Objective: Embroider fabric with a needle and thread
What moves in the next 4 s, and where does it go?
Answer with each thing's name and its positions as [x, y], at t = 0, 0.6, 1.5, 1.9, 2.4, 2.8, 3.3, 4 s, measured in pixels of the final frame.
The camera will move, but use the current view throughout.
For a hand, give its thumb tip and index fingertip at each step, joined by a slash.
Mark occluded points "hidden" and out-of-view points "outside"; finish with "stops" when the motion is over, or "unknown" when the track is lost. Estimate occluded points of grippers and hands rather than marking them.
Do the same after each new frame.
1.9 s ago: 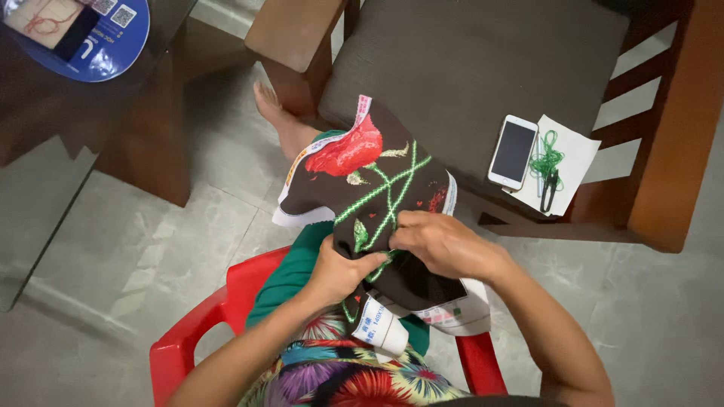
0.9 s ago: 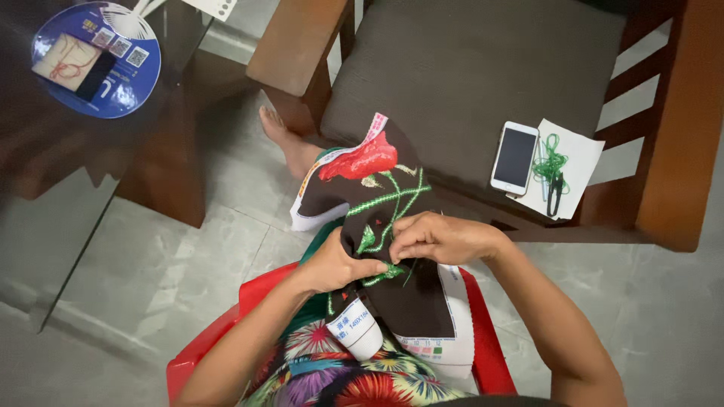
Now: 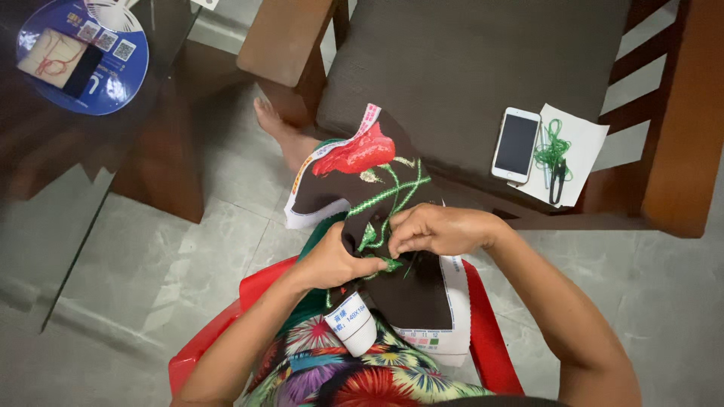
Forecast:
dark cross-stitch fabric with rose design: [380, 224] [380, 225] [381, 226] [378, 225] [373, 224] [387, 228] [381, 229] [406, 231]
strand of green embroidery thread: [408, 267] [409, 266] [410, 266] [408, 266] [397, 266] [405, 247] [396, 235] [415, 301]
left hand: [382, 262]/[389, 231] [378, 257]/[387, 233] [386, 256]/[383, 248] [382, 256]/[389, 230] [381, 252]/[385, 221] [387, 240]/[382, 223] [382, 242]/[378, 227] [401, 252]/[392, 226]
right hand: [399, 251]/[397, 262] [400, 250]/[401, 263] [399, 251]/[400, 263] [395, 253]/[400, 263] [392, 260]/[398, 252] [408, 265]/[404, 258] [391, 271]/[385, 260] [402, 371]/[416, 371]

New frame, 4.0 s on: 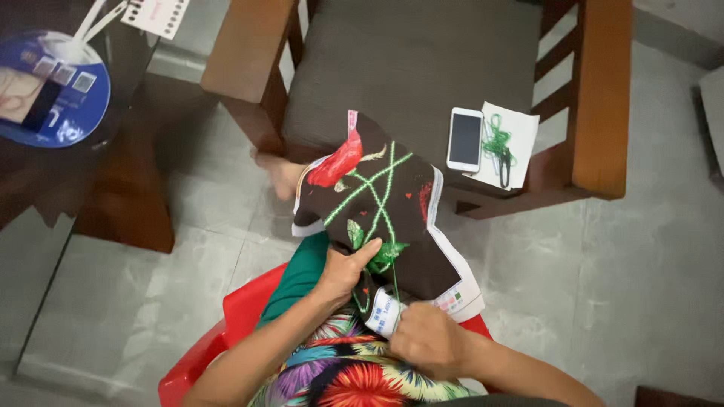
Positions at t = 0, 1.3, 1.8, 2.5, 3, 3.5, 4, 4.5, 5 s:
dark cross-stitch fabric with rose design: [380, 220] [390, 224] [385, 224] [386, 224] [401, 218] stops
embroidery needle: hidden [441, 260] [422, 289] [451, 277] [475, 267] [472, 261] [472, 253] [475, 249] [475, 246]
strand of green embroidery thread: [396, 283] [424, 265] [411, 277] [409, 283] [453, 266] [457, 266] [457, 263] [464, 259] [469, 255]
left hand: [379, 241]/[367, 220] [393, 251]/[379, 230] [386, 252]/[372, 229] [385, 253]/[377, 236] [374, 265]/[371, 255] [449, 280]/[457, 249] [448, 272]/[449, 240] [453, 273]/[455, 246] [465, 251]/[469, 243]
right hand: [393, 348]/[405, 346] [441, 269]/[436, 261] [424, 289]/[426, 301] [440, 337]/[422, 347] [496, 268]/[484, 268] [492, 259]/[483, 262] [488, 255]/[485, 251] [486, 248]/[481, 246] [482, 241]/[480, 241]

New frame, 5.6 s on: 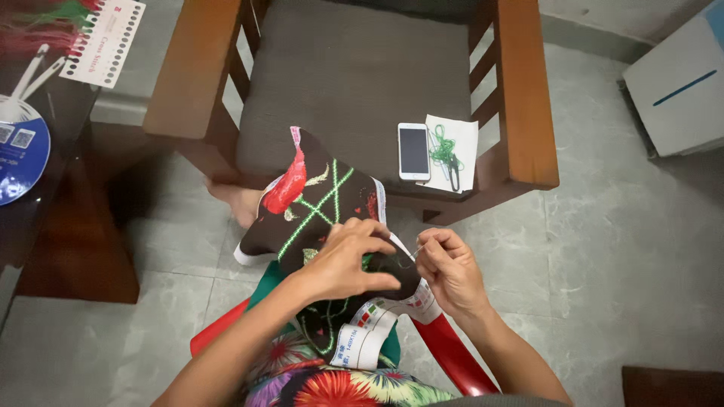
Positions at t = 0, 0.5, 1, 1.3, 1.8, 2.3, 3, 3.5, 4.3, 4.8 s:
embroidery needle: [420, 246] [428, 234] [427, 239] [431, 241] [436, 237] [436, 231] [447, 229] [427, 222] [470, 214] [388, 229]
strand of green embroidery thread: [407, 260] [392, 251] [398, 252] [412, 243] [420, 226] [428, 239] [450, 240] [426, 217] [408, 243] [396, 215]
left hand: [394, 284]/[389, 256] [379, 257]/[380, 254] [382, 254]/[383, 251] [403, 241]/[401, 245] [414, 219]/[415, 224] [421, 255]/[431, 237] [454, 250]/[442, 245] [429, 208]/[428, 203] [389, 251]/[394, 250] [400, 208]/[407, 205]
right hand: [428, 240]/[424, 239] [437, 230]/[432, 230] [437, 235]/[432, 238] [444, 240]/[440, 243] [448, 233]/[443, 234] [444, 234]/[439, 233] [448, 235]/[447, 239] [439, 227]/[434, 227] [497, 208]/[493, 206] [401, 230]/[392, 233]

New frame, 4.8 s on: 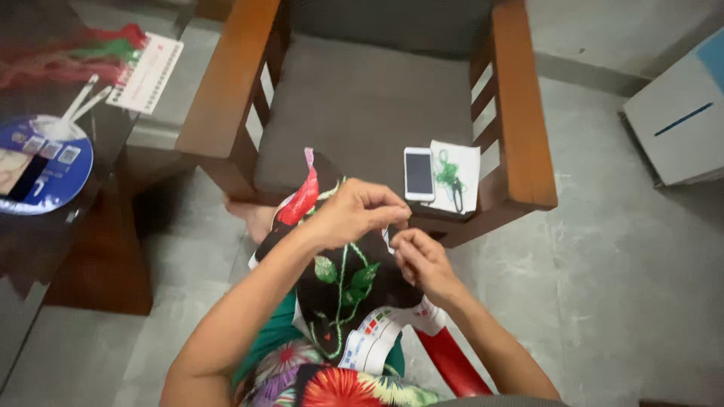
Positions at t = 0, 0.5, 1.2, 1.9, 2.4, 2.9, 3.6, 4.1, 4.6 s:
black thread snips: [457, 196] [457, 196] [457, 196] [457, 196] [457, 196] [459, 186] [470, 190] [460, 249] [419, 272]
embroidery needle: [394, 239] [370, 251] [406, 239] [480, 186] hidden hidden hidden hidden hidden
strand of green embroidery thread: [400, 224] [386, 222] [378, 266] [372, 264] [359, 245] [354, 250] [344, 241] [397, 252] [411, 266]
left hand: [403, 215]/[410, 213] [391, 211]/[397, 200] [368, 278]/[372, 273] [369, 265]/[372, 270] [356, 251]/[360, 258] [349, 259]/[353, 257] [342, 250]/[345, 249] [388, 259]/[393, 258] [408, 267]/[411, 274]
right hand: [405, 240]/[397, 243] [370, 253]/[372, 253] [406, 236]/[407, 241] [483, 185]/[479, 185] [405, 384]/[400, 384] [458, 192]/[460, 188] [473, 205]/[480, 194] [472, 254]/[461, 249] [425, 276]/[411, 281]

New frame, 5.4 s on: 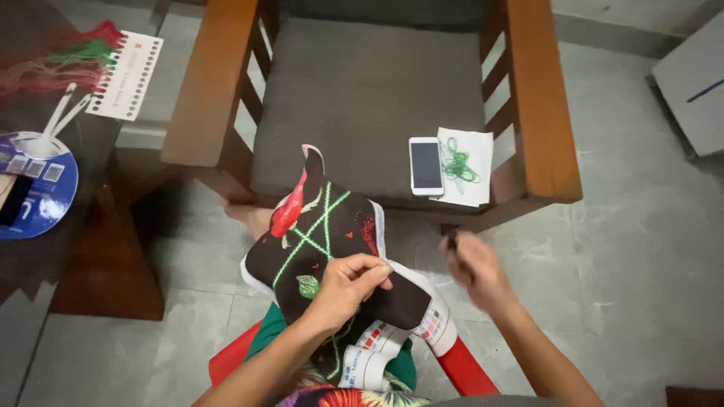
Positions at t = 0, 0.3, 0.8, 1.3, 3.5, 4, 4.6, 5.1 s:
dark cross-stitch fabric with rose design: [330, 256] [330, 256] [330, 256] [330, 256] [310, 278] [308, 262] stops
black thread snips: [452, 243] [427, 286] [433, 288] [490, 182] [466, 183] stops
embroidery needle: hidden hidden hidden hidden hidden [387, 266] [375, 284] [380, 273]
strand of green embroidery thread: [391, 268] [416, 280] [427, 285] [416, 286] hidden [359, 277] [365, 282] [365, 279]
left hand: [387, 268]/[392, 273] [412, 281]/[414, 288] [425, 285]/[425, 295] [413, 289]/[416, 293] [366, 363]/[372, 373] [351, 278]/[358, 279] [358, 282]/[367, 283] [361, 280]/[367, 281]
right hand: [459, 242]/[442, 248] [437, 290]/[422, 295] [441, 287]/[434, 295] [486, 184]/[494, 181] [435, 282]/[438, 293] [384, 271]/[384, 270] [380, 285]/[382, 291] [389, 283]/[378, 269]

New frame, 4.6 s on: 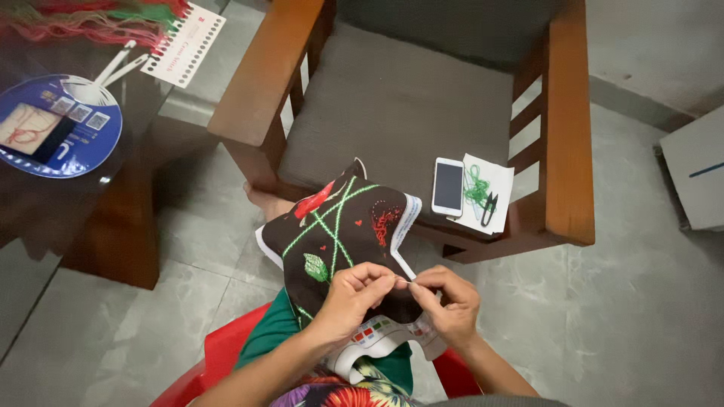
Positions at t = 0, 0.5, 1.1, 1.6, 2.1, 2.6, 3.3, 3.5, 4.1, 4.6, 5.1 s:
embroidery needle: [408, 283] [412, 274] [408, 274] [398, 277] [397, 284] [388, 279] [407, 273] [398, 281] [393, 290] [386, 283] [384, 282]
strand of green embroidery thread: [398, 279] [399, 276] [396, 279] [387, 279] [386, 283] [383, 283] [384, 274] stops
left hand: [392, 278]/[399, 281] [395, 277]/[399, 279] [392, 283]/[397, 281] [382, 280]/[389, 282] [381, 284]/[384, 287] [385, 289]/[380, 299] [379, 272]/[381, 281] stops
right hand: [414, 285]/[415, 291] [419, 285]/[411, 269] [420, 286]/[409, 274] [413, 284]/[400, 278] [410, 290]/[397, 289] [395, 284]/[391, 277] [412, 283]/[406, 276] [410, 286]/[402, 287] [399, 299]/[394, 296] [392, 293]/[387, 293] [390, 291]/[384, 293]

